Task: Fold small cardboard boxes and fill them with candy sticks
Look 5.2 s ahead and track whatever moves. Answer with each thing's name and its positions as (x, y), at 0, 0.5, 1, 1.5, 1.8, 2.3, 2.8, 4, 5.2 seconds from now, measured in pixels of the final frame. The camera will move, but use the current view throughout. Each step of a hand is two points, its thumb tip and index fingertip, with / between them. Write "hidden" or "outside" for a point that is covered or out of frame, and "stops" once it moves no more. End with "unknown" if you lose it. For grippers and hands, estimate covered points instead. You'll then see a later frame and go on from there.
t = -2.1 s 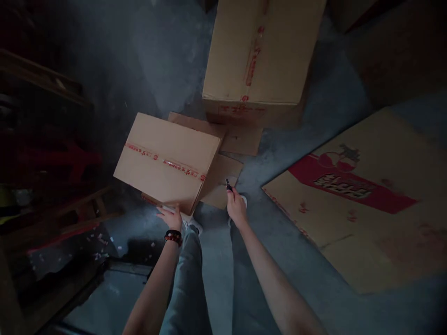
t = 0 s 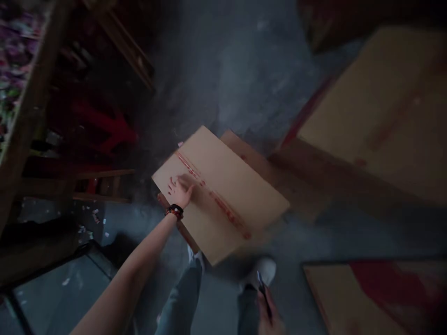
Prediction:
small cardboard box with red printed tape: (220, 194) (195, 194) (186, 197) (189, 199) (194, 200) (197, 201) (206, 197) (212, 190) (212, 197)
dark pen-like cutter: hidden (201, 179) (200, 165) (233, 138) (212, 179) (211, 182) (246, 236) (244, 228) hidden
left hand: (193, 184)/(177, 173) (179, 180)/(172, 170) (183, 193)/(178, 179) (187, 195)/(182, 181) (189, 196)/(184, 182) (189, 193)/(183, 179) (191, 185)/(182, 172) (191, 179)/(181, 167) (189, 179)/(181, 168)

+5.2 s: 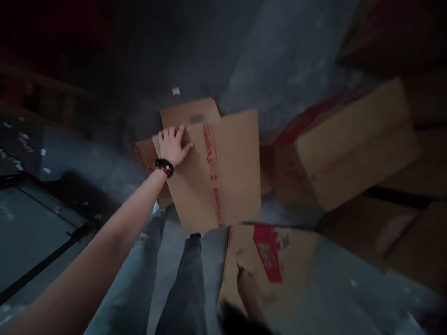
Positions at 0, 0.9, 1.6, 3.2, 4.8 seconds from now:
small cardboard box with red printed tape: (212, 167) (210, 165) (210, 165) (205, 165) (203, 146)
dark pen-like cutter: hidden (221, 177) (216, 175) (244, 250) (226, 155)
left hand: (196, 142)/(187, 125) (194, 140)/(188, 123) (195, 141)/(187, 124) (185, 136)/(179, 121) (214, 173)/(211, 174)

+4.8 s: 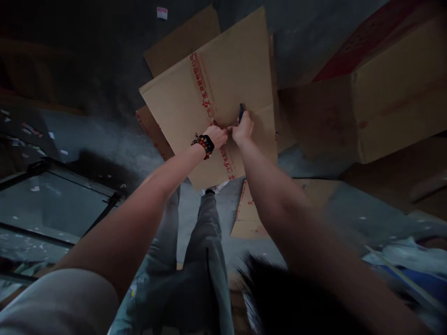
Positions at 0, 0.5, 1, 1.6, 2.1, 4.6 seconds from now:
small cardboard box with red printed tape: (211, 107) (210, 114) (213, 106) (214, 117) (204, 135) (203, 163)
dark pen-like cutter: (241, 114) (242, 129) (242, 129) (242, 126) (232, 138) (174, 185)
left hand: (226, 139)/(223, 141) (220, 148)/(223, 146) (225, 146)/(222, 144) (226, 149)/(225, 149) (221, 156)/(217, 157) (155, 217)/(150, 211)
right hand: (229, 125)/(238, 119) (230, 145)/(240, 131) (230, 139)/(240, 131) (227, 139)/(238, 129) (225, 143)/(233, 131) (167, 194)/(172, 188)

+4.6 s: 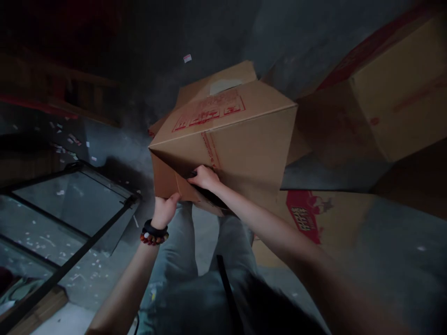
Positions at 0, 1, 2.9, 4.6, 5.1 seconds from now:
small cardboard box with red printed tape: (222, 149) (216, 144) (194, 138) (196, 134) (186, 142)
dark pen-like cutter: (193, 174) (224, 202) (220, 172) (223, 129) (228, 140)
left hand: (178, 193)/(173, 188) (169, 166)/(164, 160) unknown
right hand: (186, 181)/(191, 178) (223, 203)/(215, 195) (214, 175)/(217, 174) (214, 141)/(221, 130) (218, 150)/(225, 138)

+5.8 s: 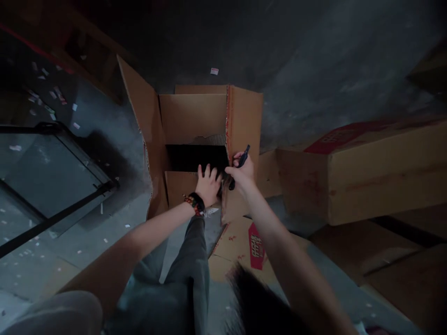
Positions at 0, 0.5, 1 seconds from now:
dark pen-like cutter: (241, 163) (228, 198) (263, 220)
left hand: (218, 199)/(220, 176) (217, 186)/(217, 184) (208, 190)/(202, 190)
right hand: (226, 168)/(234, 158) (218, 207)/(227, 198) (259, 233)/(263, 228)

